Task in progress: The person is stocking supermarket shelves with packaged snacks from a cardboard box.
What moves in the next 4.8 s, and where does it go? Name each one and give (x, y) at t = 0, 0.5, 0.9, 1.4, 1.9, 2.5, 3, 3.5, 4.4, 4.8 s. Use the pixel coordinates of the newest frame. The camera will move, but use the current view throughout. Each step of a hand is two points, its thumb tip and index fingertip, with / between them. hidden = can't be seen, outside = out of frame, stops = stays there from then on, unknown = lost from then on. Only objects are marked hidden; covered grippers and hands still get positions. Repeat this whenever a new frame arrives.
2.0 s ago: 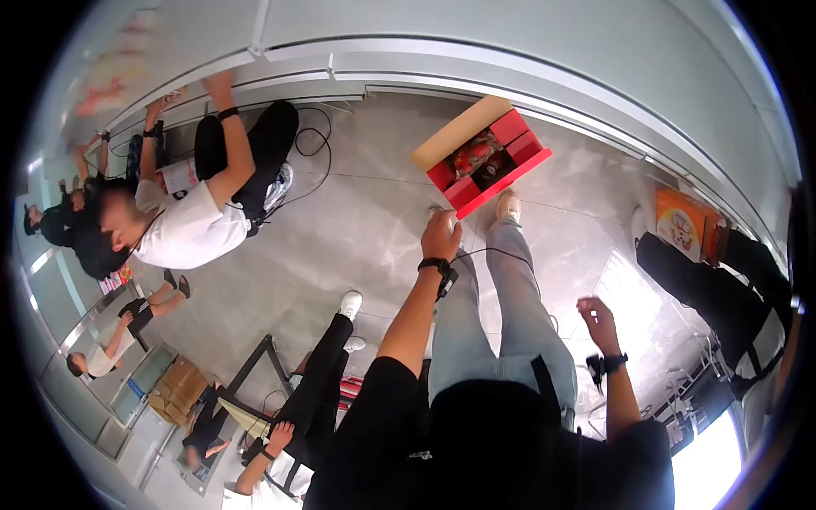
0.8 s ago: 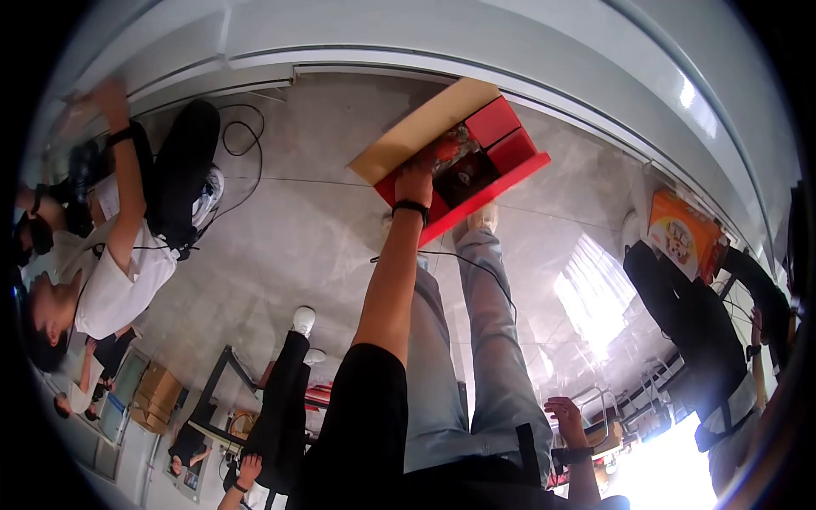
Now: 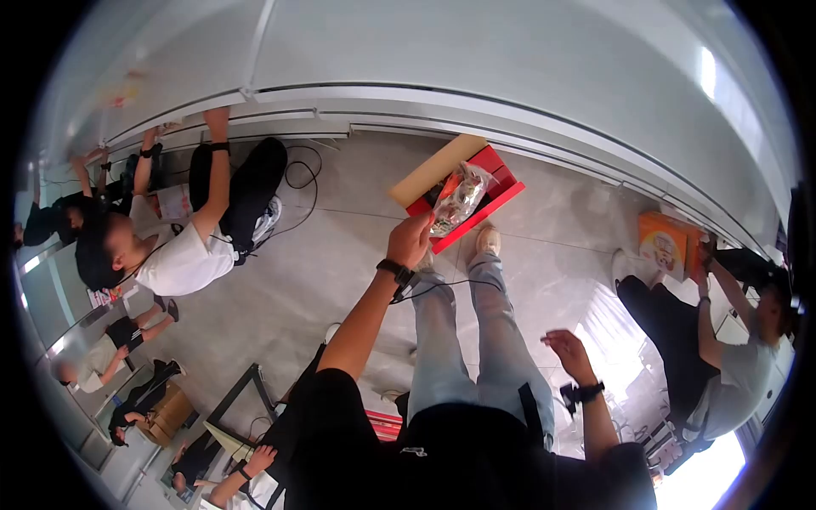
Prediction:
red hawthorn snack bag: (459, 198) (493, 281) (537, 399) (580, 316) (700, 240) (562, 253) (336, 113) (429, 154) (478, 234) hidden
left hand: (431, 223)/(430, 219) (389, 406)/(418, 399) outside unknown
right hand: (552, 342)/(550, 336) (643, 393)/(595, 324) unknown

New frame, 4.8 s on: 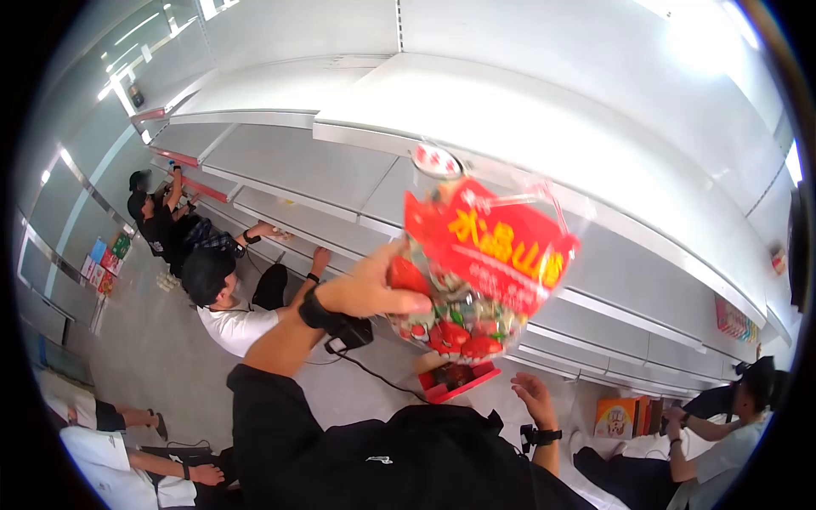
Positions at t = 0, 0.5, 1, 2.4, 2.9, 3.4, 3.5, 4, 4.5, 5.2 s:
red hawthorn snack bag: (482, 261) (441, 292) (449, 182) hidden hidden hidden hidden (463, 161) stops
left hand: (425, 307)/(437, 248) (400, 306)/(418, 272) (440, 184)/(440, 179) (462, 144)/(456, 141) (455, 142)/(449, 140) (449, 142)/(443, 139) (446, 142)/(438, 139) (408, 303)/(413, 302) (397, 396)/(401, 395) (372, 431)/(375, 432)

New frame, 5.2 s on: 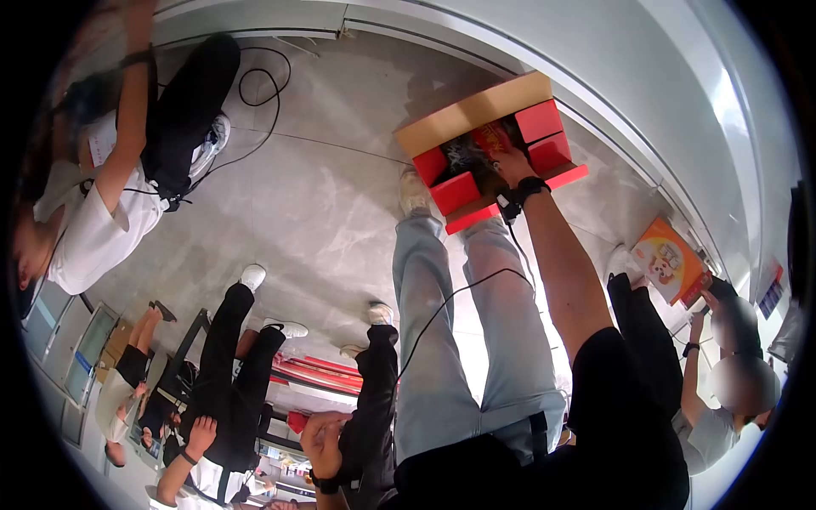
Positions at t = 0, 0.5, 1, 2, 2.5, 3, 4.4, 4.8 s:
red hawthorn snack bag: (492, 140) (493, 144) (494, 142) (502, 175) outside hidden hidden hidden
left hand: (332, 420)/(338, 417) (322, 415)/(326, 411) (323, 415)/(326, 410) (360, 449)/(366, 441) unknown
right hand: (493, 150)/(495, 148) (494, 175)/(492, 161) (486, 152)/(485, 154) (525, 205)/(525, 212) outside unknown

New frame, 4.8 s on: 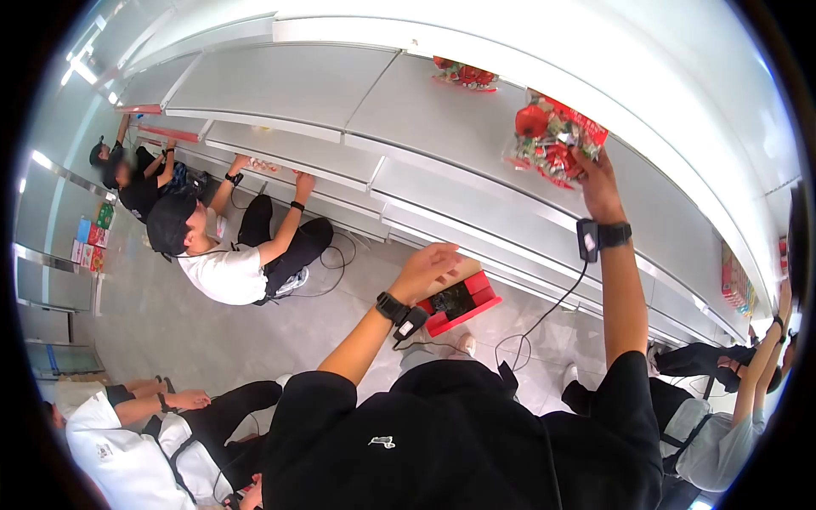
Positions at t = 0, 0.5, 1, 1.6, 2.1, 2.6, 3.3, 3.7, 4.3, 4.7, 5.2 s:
red hawthorn snack bag: (556, 138) (538, 108) (535, 103) (523, 106) (515, 108) (528, 100) stops
left hand: (453, 261)/(458, 247) (399, 310)/(401, 301) (381, 324)/(382, 316) (384, 324)/(386, 318) (390, 323)/(391, 317) (398, 328)/(400, 323) (414, 334)/(416, 329) (398, 347)/(401, 344) (382, 360)/(384, 358) stops
right hand: (576, 151)/(577, 137) (562, 105)/(569, 96) (561, 102)/(568, 94) (562, 101)/(569, 93) (561, 99)/(567, 91) (577, 142)/(577, 128) (475, 322)/(472, 320) (454, 305)/(452, 304) (446, 312)/(447, 311) stops

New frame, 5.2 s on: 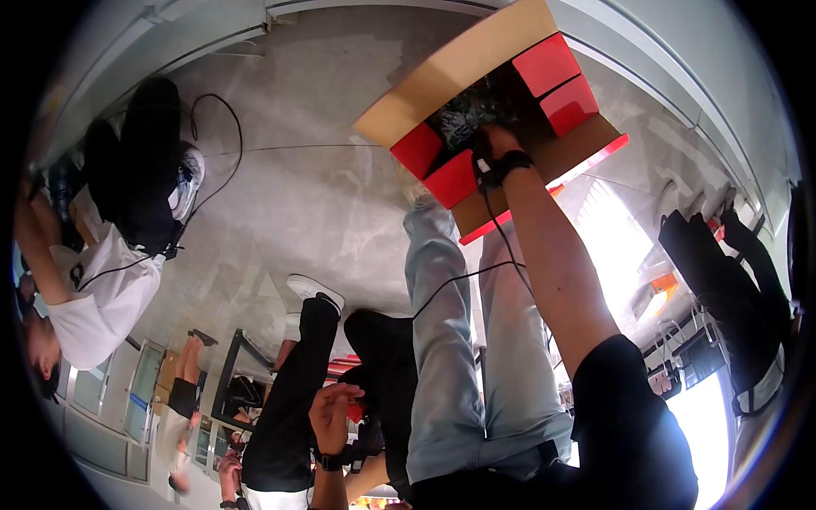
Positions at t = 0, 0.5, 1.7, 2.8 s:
clear and green snack bag: (468, 115) (468, 118) (518, 154) hidden
left hand: (344, 395)/(345, 386) (351, 399)/(351, 389) (404, 442)/(410, 429) unknown
right hand: (473, 131)/(474, 130) (474, 103)/(477, 110) (549, 140)/(542, 137) unknown

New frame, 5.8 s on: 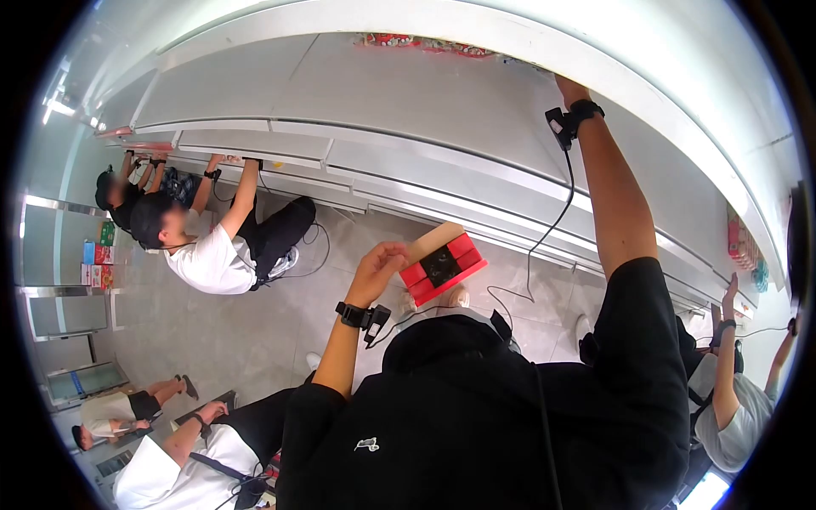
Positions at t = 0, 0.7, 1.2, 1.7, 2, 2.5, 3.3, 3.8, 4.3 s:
left hand: (400, 258)/(405, 248) (401, 259)/(406, 248) (398, 269)/(402, 260) (390, 278)/(394, 274) (386, 296)/(390, 292) (380, 320)/(384, 313) (372, 328)/(374, 325) stops

